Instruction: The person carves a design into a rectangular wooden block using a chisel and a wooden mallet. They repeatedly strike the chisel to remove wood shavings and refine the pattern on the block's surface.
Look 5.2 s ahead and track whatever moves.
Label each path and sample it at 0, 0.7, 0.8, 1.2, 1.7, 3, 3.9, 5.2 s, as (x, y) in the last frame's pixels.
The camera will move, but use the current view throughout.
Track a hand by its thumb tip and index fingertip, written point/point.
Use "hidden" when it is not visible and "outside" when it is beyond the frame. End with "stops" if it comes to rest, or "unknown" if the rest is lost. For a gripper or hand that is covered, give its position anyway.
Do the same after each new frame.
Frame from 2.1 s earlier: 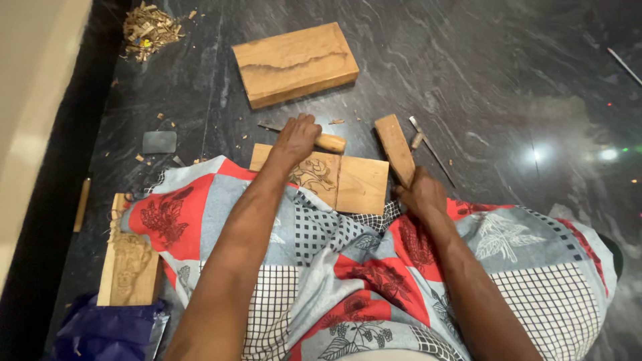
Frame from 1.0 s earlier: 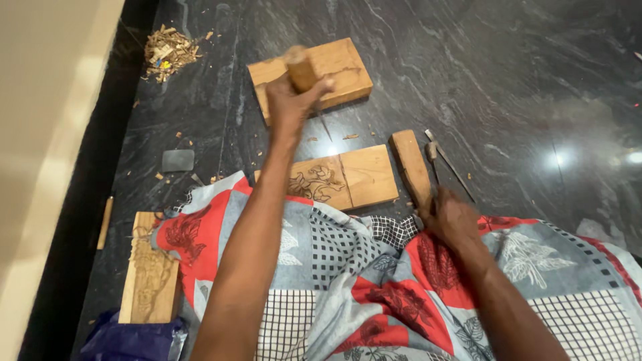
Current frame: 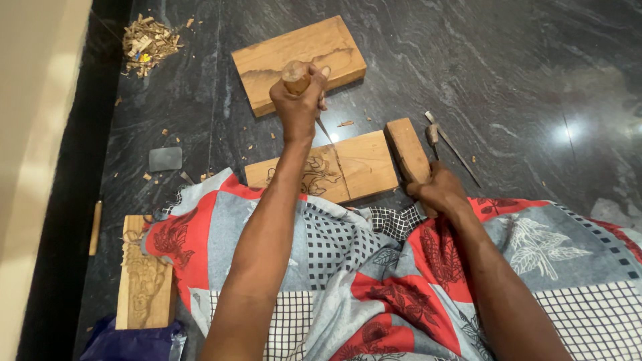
wooden-handled chisel: (299, 84) (330, 86) (329, 87) (322, 83) (337, 91) (321, 84) (337, 93) (355, 105)
wooden mallet: (409, 153) (553, 55) (608, 22) (457, 62) (589, 63) (499, 80) (534, 99) (610, 119)
left hand: (325, 71)/(321, 73) (351, 80)/(344, 82) (352, 80)/(344, 84) (346, 77)/(340, 82) (358, 88)/(351, 89) (343, 79)/(338, 82) (358, 93)/(354, 90) (376, 105)/(371, 104)
right hand: (410, 188)/(428, 168) (480, 93)/(502, 74) (529, 21)/(530, 36) (441, 122)/(477, 96) (493, 71)/(573, 44) (488, 117)/(529, 92) (514, 134)/(563, 117) (545, 141)/(570, 144)

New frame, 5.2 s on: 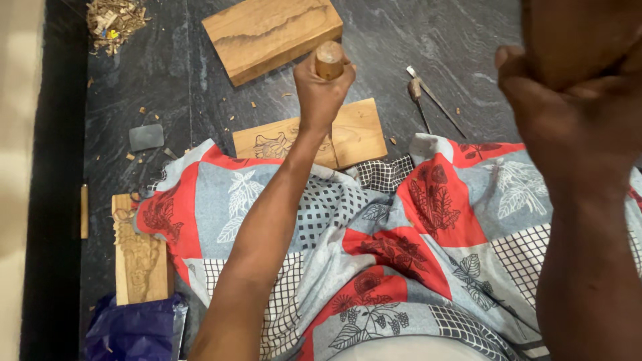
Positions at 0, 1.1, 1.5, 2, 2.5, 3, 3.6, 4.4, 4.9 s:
wooden-handled chisel: (329, 66) (338, 86) (309, 61) (308, 67) (331, 91) (318, 68) (333, 98) (333, 90) (344, 100)
wooden mallet: (580, 40) (577, 35) (592, 42) (597, 44) (465, 31) (563, 39) (380, 74) (603, 59) (381, 71)
left hand: (351, 65)/(345, 64) (356, 79)/(350, 76) (333, 60)/(332, 59) (332, 64)/(329, 64) (351, 89)/(346, 88) (339, 69)/(337, 68) (354, 92)/(347, 86) (356, 90)/(351, 87) (367, 94)/(361, 84)
right hand: (517, 76)/(542, 74) (510, 59)/(527, 69) (523, 61)/(533, 86) (525, 68)/(541, 89) (420, 69)/(436, 50) (508, 79)/(562, 32) (430, 109)/(443, 82) (527, 88)/(545, 74) (433, 127)/(444, 93)

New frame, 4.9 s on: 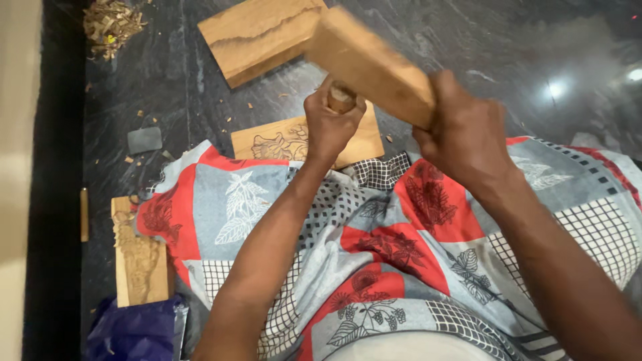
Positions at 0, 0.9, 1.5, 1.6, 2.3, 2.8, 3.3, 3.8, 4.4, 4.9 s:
wooden-handled chisel: (340, 99) (271, 68) (249, 136) (249, 135) (248, 39) (318, 42) (384, 118) (383, 119) (379, 108) (382, 112)
wooden mallet: (376, 70) (398, 140) (402, 143) (402, 140) (392, 131) (392, 129) (432, 126) (491, 125) (580, 132) (554, 89)
left hand: (363, 93)/(357, 84) (289, 67)/(279, 54) (279, 149)/(269, 129) (278, 149)/(269, 130) (282, 42)/outside (344, 28)/(312, 3) (415, 123)/(404, 70) (415, 113)/(403, 85) (409, 97)/(394, 90) (403, 112)/(403, 86)
right hand: (428, 125)/(438, 92) (392, 180)/(407, 155) (394, 180)/(412, 157) (393, 177)/(413, 154) (384, 168)/(414, 148) (392, 164)/(404, 150) (425, 158)/(427, 151) (470, 166)/(477, 155) (535, 142)/(560, 125) (503, 95)/(531, 95)

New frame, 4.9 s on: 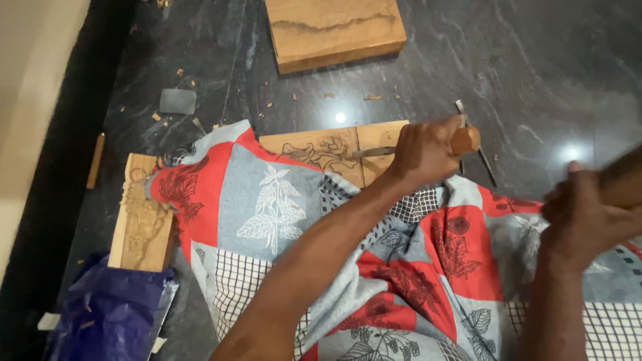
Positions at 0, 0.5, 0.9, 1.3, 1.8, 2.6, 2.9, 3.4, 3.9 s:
wooden-handled chisel: (429, 145) (426, 147) (420, 151) (419, 154) (428, 148) (424, 143) (422, 139) (419, 135) (419, 132)
wooden mallet: (620, 183) (508, 150) (509, 156) (531, 159) (518, 162) (527, 167) (537, 162) (540, 121) (493, 126)
left hand: (451, 152)/(459, 127) (451, 148)/(456, 132) (447, 156)/(452, 143) (443, 160)/(446, 153) (460, 162)/(460, 161) (451, 144)/(455, 127) (450, 136)/(451, 120) (450, 130)/(453, 115) (441, 129)/(446, 116)
right hand: (564, 171)/(592, 179) (488, 190)/(503, 171) (473, 197)/(495, 183) (474, 196)/(487, 195) (465, 198)/(482, 199) (474, 198)/(492, 199) (479, 193)/(496, 198) (487, 166)/(512, 158) (469, 172)/(493, 155)

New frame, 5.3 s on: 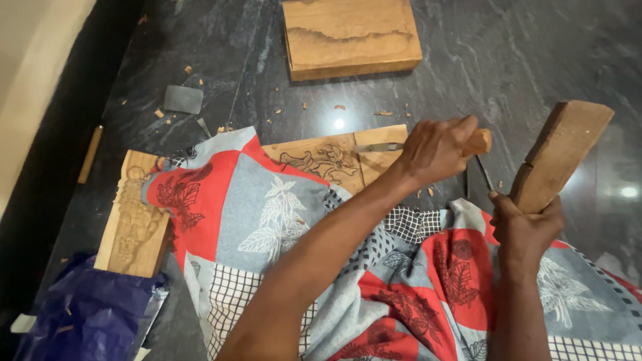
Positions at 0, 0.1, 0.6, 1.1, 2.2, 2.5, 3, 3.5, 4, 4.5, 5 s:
wooden-handled chisel: (435, 144) (437, 143) (430, 138) (424, 127) (414, 112) (358, 24) (369, 60) (369, 42) (378, 58) (413, 72) (409, 65)
wooden mallet: (557, 160) (556, 160) (547, 163) (495, 113) (560, 131) (510, 170) (501, 170) (496, 171) (497, 171) (502, 168) (578, 41)
left hand: (469, 145)/(469, 130) (469, 147)/(466, 129) (465, 139)/(457, 117) (454, 119)/(447, 109) (433, 102)/(429, 80) outside (394, 49)/(387, 50) (401, 11)/(396, 16) (412, 36)/(402, 47) (430, 72)/(421, 52) (420, 75)/(419, 57)
right hand: (495, 192)/(523, 192) (494, 192)/(522, 193) (490, 198)/(513, 196) (522, 151)/(525, 156) (503, 174)/(527, 167) (465, 203)/(476, 207) (461, 202)/(472, 203) (458, 203)/(469, 206) (456, 204)/(468, 203) (461, 200)/(474, 199) (543, 58)/(538, 62)

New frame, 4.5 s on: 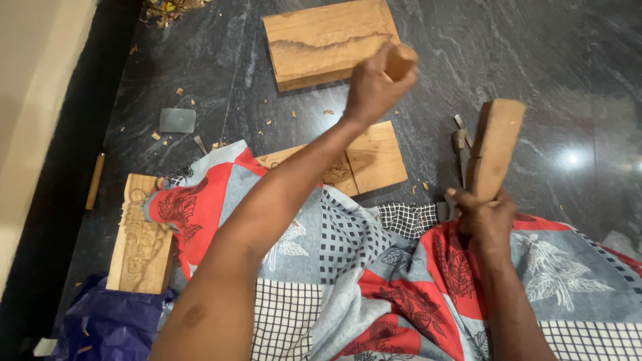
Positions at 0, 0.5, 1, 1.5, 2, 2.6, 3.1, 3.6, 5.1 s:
wooden-handled chisel: (394, 68) (390, 62) (391, 61) (392, 62) (385, 65) (306, 37) (324, 53) (374, 53) (363, 38)
wooden mallet: (493, 153) (553, 21) (462, 29) (541, 17) (489, 37) (459, 155) (463, 154) (463, 152) hidden
left hand: (411, 67)/(400, 47) (401, 70)/(399, 53) (402, 70)/(397, 48) (401, 74)/(398, 58) (395, 76)/(392, 61) (322, 3)/(317, 22) (350, 17)/(340, 36) (392, 56)/(384, 36) (376, 46)/(370, 40)
right hand: (455, 189)/(469, 186) (521, 41)/(516, 45) (472, 62)/(482, 38) (491, 39)/(498, 40) (463, 78)/(486, 46) (433, 200)/(445, 195) (435, 198)/(447, 194) (437, 196)/(449, 188) (447, 36)/(460, 13)

